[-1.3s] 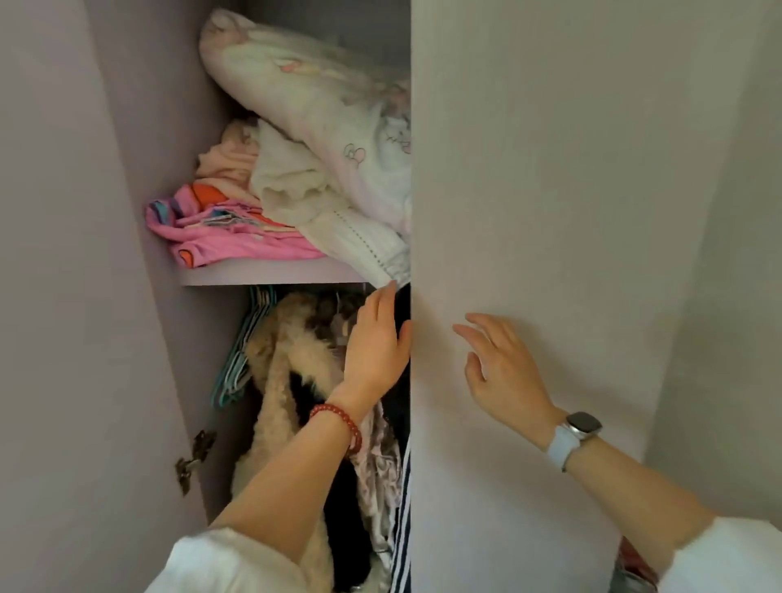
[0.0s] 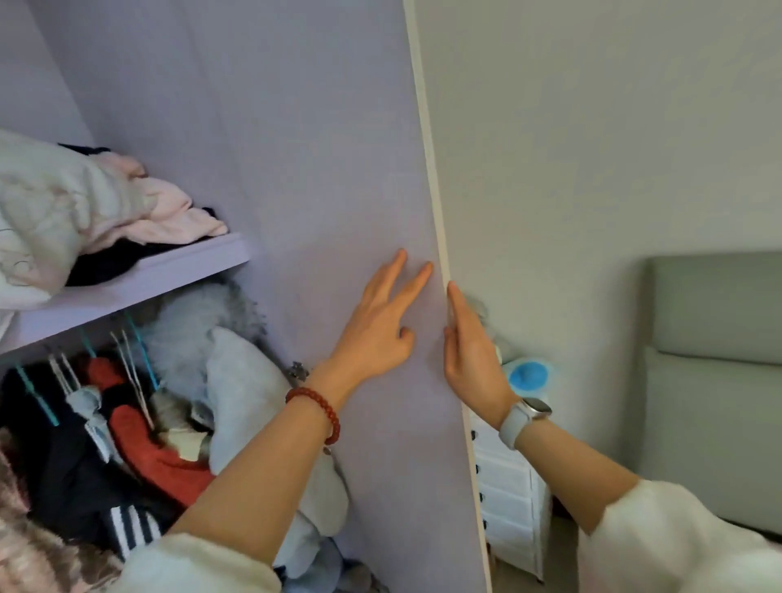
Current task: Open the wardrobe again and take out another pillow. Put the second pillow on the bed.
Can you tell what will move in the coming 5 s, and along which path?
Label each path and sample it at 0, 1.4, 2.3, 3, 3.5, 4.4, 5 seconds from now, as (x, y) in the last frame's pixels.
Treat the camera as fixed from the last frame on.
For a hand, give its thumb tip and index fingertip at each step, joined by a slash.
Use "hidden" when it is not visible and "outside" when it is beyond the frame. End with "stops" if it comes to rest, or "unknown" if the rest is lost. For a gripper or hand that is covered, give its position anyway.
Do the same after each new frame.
lavender wardrobe door: (360, 300) outside outside outside outside hidden hidden
white and pink cartoon-print pillow: (43, 214) outside outside (63, 227) (546, 527) outside outside
left hand: (402, 325)/(423, 257) outside outside (96, 104)/(129, 88) (545, 429)/(544, 428) outside outside
right hand: (448, 329)/(455, 285) outside outside (371, 0)/outside (653, 401)/(646, 386) outside outside

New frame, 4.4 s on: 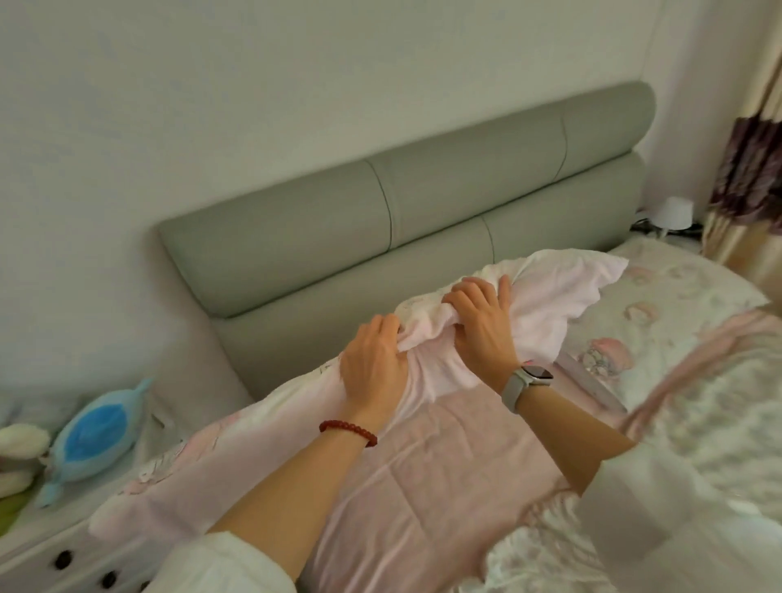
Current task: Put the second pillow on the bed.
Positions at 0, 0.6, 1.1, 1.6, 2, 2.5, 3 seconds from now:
white and pink cartoon-print pillow: (373, 373) (423, 407) (428, 416) (438, 429) (435, 427) (428, 436) (430, 440)
left hand: (388, 354)/(395, 347) (403, 392)/(403, 383) (412, 385)/(398, 372) (413, 407)/(407, 388) (401, 398)/(399, 391) (388, 410)/(382, 382) (416, 432)/(417, 402)
right hand: (465, 321)/(449, 307) (482, 451)/(497, 443) (461, 431)/(491, 448) (477, 452)/(508, 458) (466, 463)/(496, 465) (457, 478)/(499, 474) (443, 462)/(473, 445)

